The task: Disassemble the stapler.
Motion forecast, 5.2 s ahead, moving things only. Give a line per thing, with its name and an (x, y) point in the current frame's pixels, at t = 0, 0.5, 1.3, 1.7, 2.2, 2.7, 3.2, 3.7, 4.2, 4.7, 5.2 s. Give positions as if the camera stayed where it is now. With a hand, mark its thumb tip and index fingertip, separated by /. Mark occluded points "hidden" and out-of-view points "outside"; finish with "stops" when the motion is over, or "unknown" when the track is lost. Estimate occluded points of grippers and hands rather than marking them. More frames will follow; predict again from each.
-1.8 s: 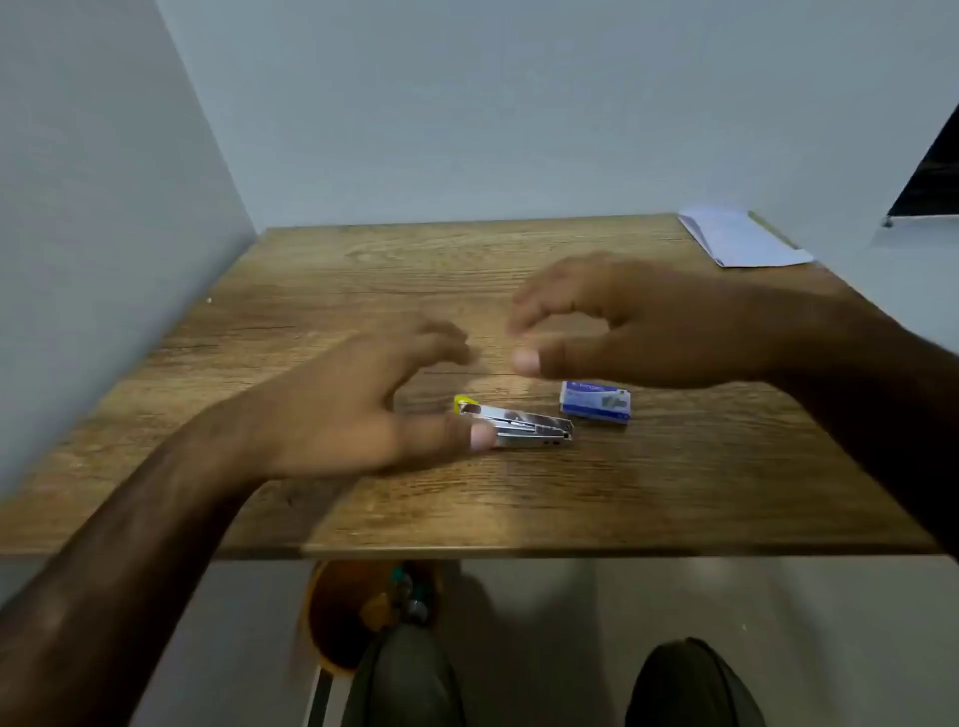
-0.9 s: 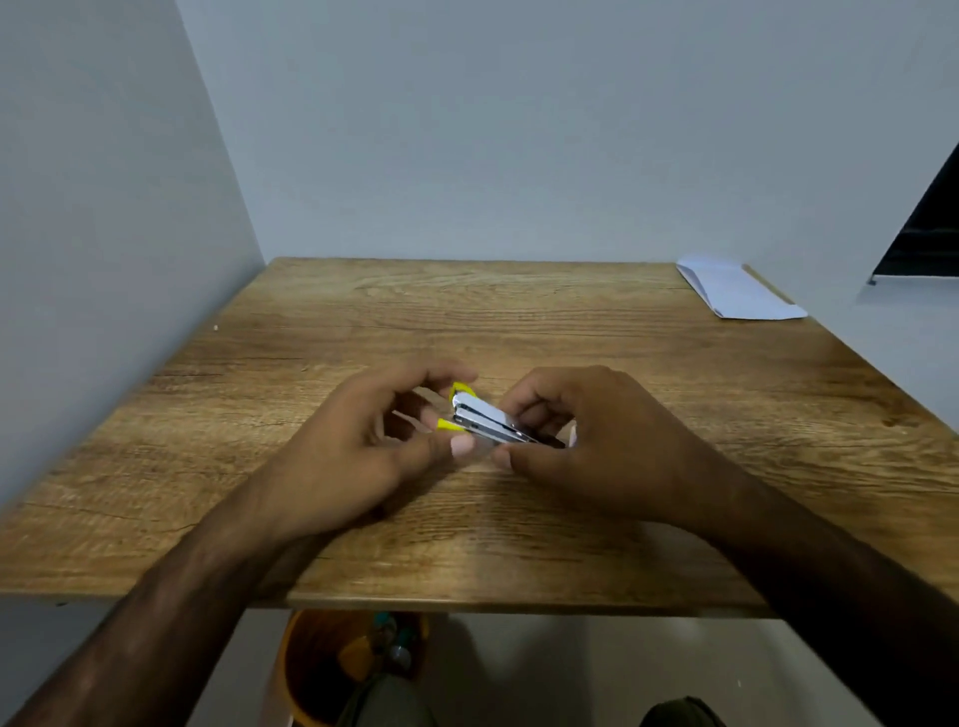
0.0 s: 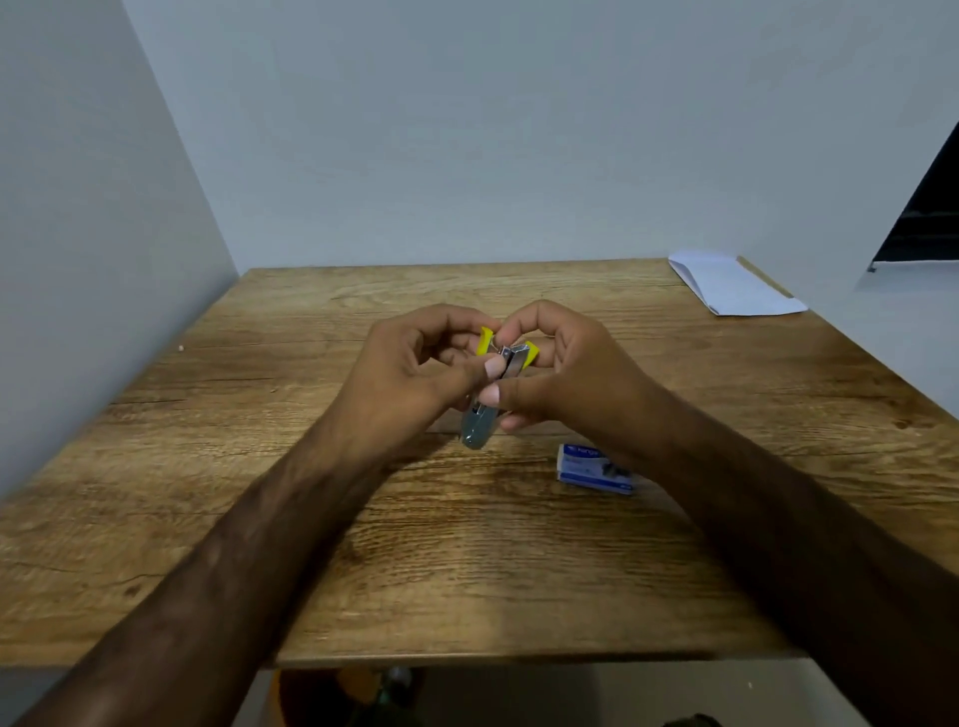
metal stapler with yellow tips: (498, 382) (484, 369) (484, 357) (489, 366) (479, 368) (488, 410) (487, 404) (497, 407) (502, 399) (523, 388) (523, 389)
left hand: (497, 363)/(501, 328) (489, 355)/(463, 340) (499, 374)/(505, 328) (495, 383)/(490, 348) (461, 346)/(451, 328) (468, 401)/(453, 379) (449, 419)/(453, 401) (514, 421)/(536, 375) (510, 410)/(518, 392) (513, 390)/(503, 394) (513, 394)/(503, 401)
right hand: (486, 399)/(498, 349) (482, 393)/(484, 320) (506, 365)/(491, 318) (501, 369)/(494, 335) (516, 345)/(514, 315) (535, 415)/(528, 384) (540, 408)/(530, 376) (531, 414)/(525, 384) stops

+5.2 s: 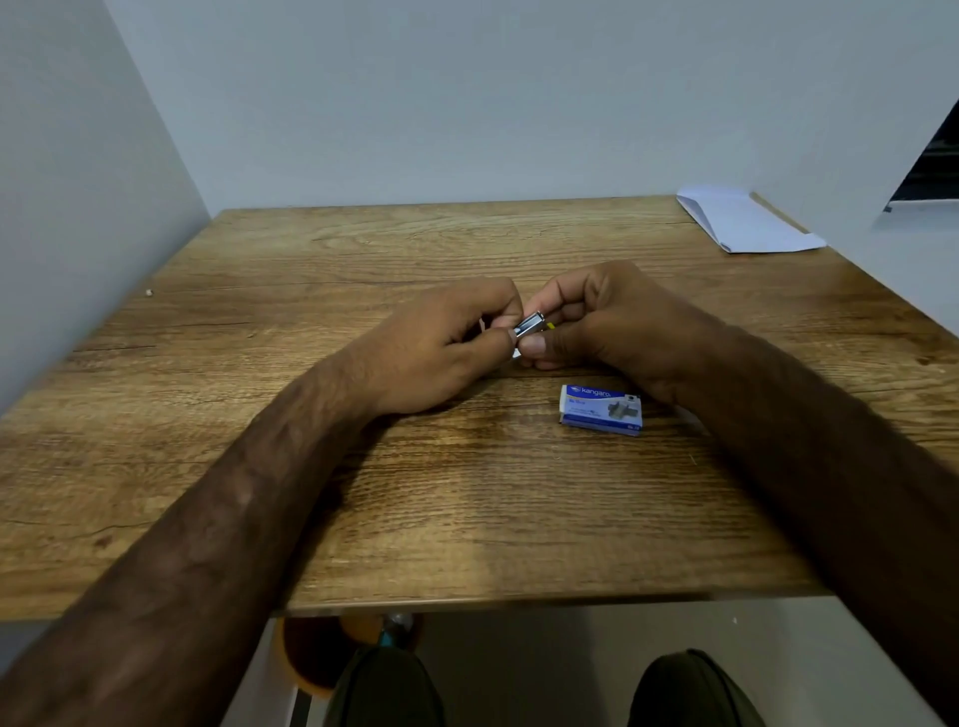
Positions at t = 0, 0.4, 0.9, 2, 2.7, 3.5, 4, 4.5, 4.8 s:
metal stapler with yellow tips: (523, 330) (503, 357) (478, 368) (458, 371) (490, 244) (481, 296) (504, 271) (483, 280) (449, 344)
left hand: (512, 334)/(502, 342) (512, 335)/(502, 344) (511, 321)/(506, 336) (474, 348)/(499, 337) (469, 267)/(489, 235) (484, 266)/(497, 255) (494, 280)/(509, 240) (482, 287)/(492, 271) (469, 328)/(488, 325)
right hand: (528, 355)/(524, 332) (526, 355)/(520, 333) (525, 352)/(523, 329) (532, 343)/(525, 318) (511, 313)/(483, 292) (516, 277)/(492, 283) (509, 318)/(481, 303) (522, 326)/(481, 313) (521, 318)/(489, 338)

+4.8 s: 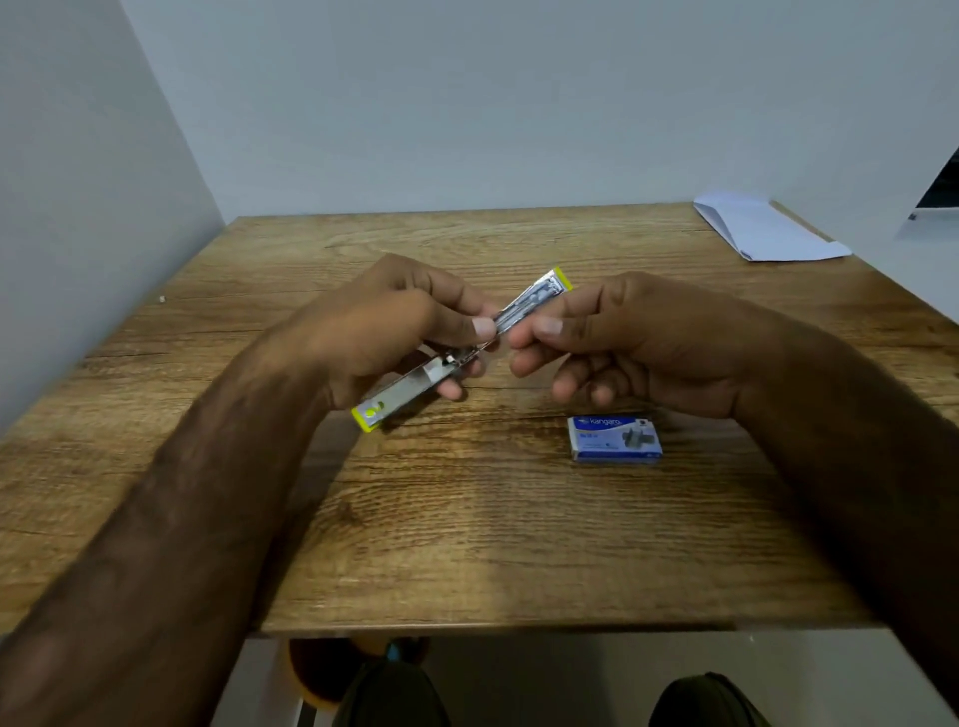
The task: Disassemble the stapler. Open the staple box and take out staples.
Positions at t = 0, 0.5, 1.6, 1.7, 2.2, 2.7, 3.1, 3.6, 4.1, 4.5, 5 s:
metal stapler with yellow tips: (465, 352) (501, 376) (481, 411) stops
blue staple box: (614, 438) (614, 438) (614, 438) (614, 438) (617, 446) (630, 445) (616, 454) (596, 458) (587, 458) (580, 461) (571, 462)
left hand: (485, 336)/(505, 333) (489, 364)/(515, 370) (513, 299)/(511, 300) (585, 390)/(584, 393) (606, 466)/(586, 431) (596, 474)/(574, 445) (596, 473)/(576, 437) (605, 485)/(580, 448) (558, 487)/(553, 448) stops
right hand: (541, 327)/(507, 347) (634, 401)/(631, 390) (799, 436)/(760, 383) (732, 443)/(703, 396) (639, 465)/(621, 418) (664, 457)/(648, 418) (644, 447)/(621, 424) (582, 450)/(565, 444) (589, 450)/(569, 439) (566, 457)/(551, 445) (538, 457)/(539, 436)

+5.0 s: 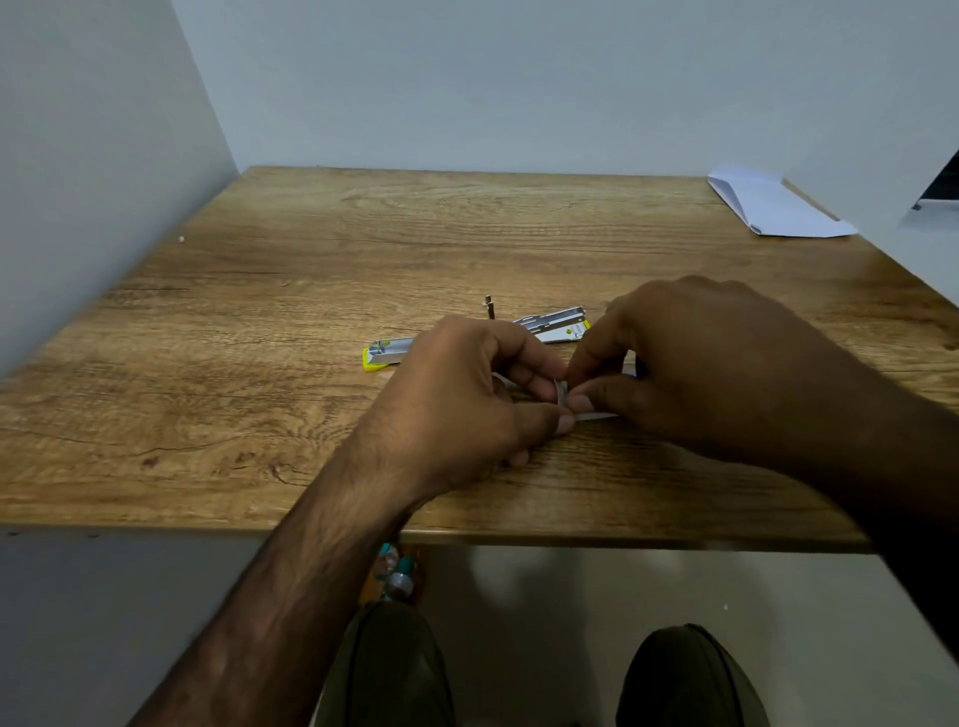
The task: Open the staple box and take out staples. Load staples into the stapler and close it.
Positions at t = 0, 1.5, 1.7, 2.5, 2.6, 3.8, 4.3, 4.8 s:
blue staple box: (584, 400) (655, 396) (654, 394) (624, 401) (624, 402) (611, 398) (619, 406) (619, 406)
short strip of staples: hidden hidden hidden hidden hidden hidden (593, 274) (530, 275)
left hand: (568, 423)/(564, 385) (587, 415)/(587, 370) (599, 413)/(601, 370) (591, 407)/(608, 362) (594, 409)/(610, 355) (586, 417)/(583, 363) (467, 315)/(459, 280) (522, 339)/(502, 313)
right hand: (555, 393)/(555, 375) (731, 331)/(689, 360) (696, 398)/(684, 374) (631, 420)/(629, 388) (631, 420)/(629, 388) (612, 415)/(616, 372) (604, 280)/(575, 270) (546, 274)/(528, 267)

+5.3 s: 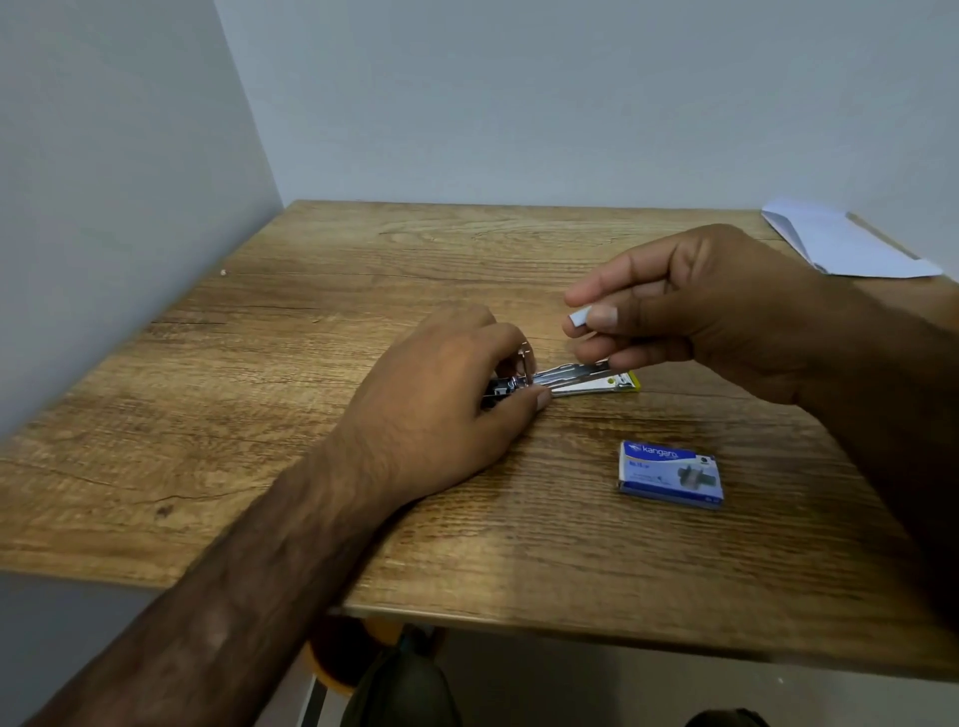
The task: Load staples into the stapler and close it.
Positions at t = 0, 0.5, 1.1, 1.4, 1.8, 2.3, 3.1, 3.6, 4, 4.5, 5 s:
metal stapler with yellow tips: (532, 382) (530, 385) (526, 388) (528, 387) (526, 387) (529, 387) (549, 385) (557, 382) (590, 381) stops
short strip of staples: (580, 316) (564, 363) (563, 370) (564, 375) (554, 378) hidden hidden hidden hidden hidden hidden
left hand: (552, 384)/(526, 369) (551, 384)/(527, 369) (552, 385)/(527, 372) (552, 382)/(528, 374) (549, 384)/(524, 371) (551, 381)/(528, 372) (544, 383)/(529, 373) (538, 362)/(532, 354) (571, 366)/(570, 362) stops
right hand: (601, 322)/(575, 306) (573, 354)/(561, 348) (571, 359)/(563, 362) (569, 369)/(562, 369) (567, 383)/(558, 365) (605, 355)/(544, 373) (655, 343)/(594, 364) (621, 381)/(595, 348) (608, 389)/(593, 366) (602, 389)/(587, 366) (602, 385)/(588, 367)

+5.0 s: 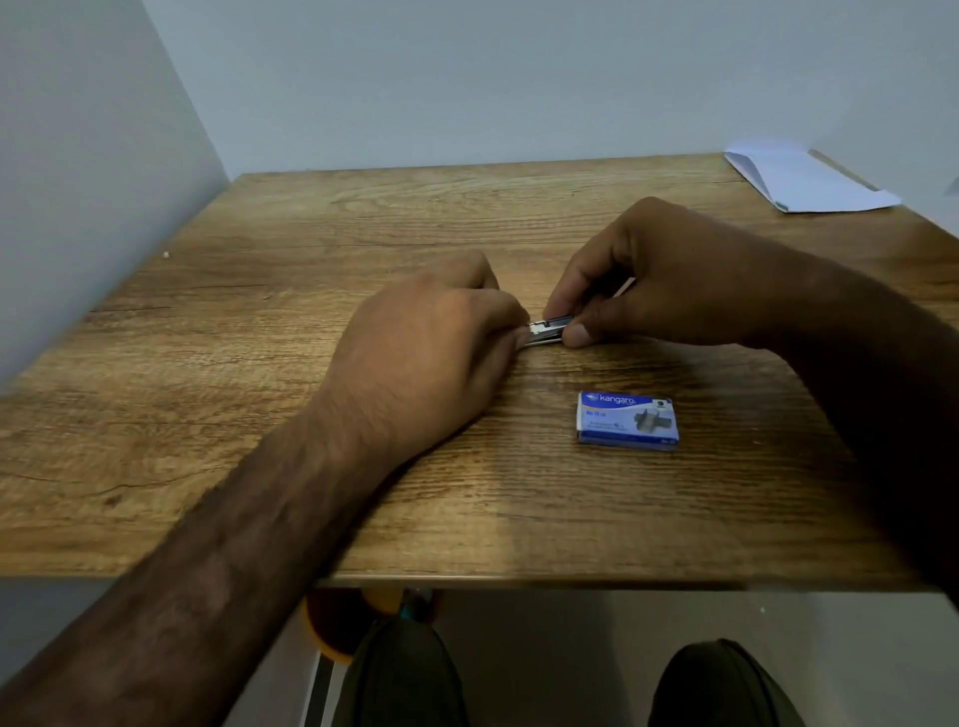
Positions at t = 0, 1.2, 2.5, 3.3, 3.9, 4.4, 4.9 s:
metal stapler with yellow tips: (542, 331) (500, 307) (497, 294) (498, 301) (498, 278) (497, 298) (505, 325)
left hand: (528, 321)/(530, 317) (492, 329)/(476, 306) (509, 303)/(498, 311) (511, 313)/(494, 328) (506, 277)/(509, 273) (505, 290)/(521, 251) (519, 331)/(483, 285)
right hand: (561, 339)/(546, 322) (580, 288)/(567, 260) (522, 282)/(493, 230) (513, 292)/(481, 235) (528, 269)/(509, 209) (528, 308)/(500, 240) (520, 299)/(502, 276)

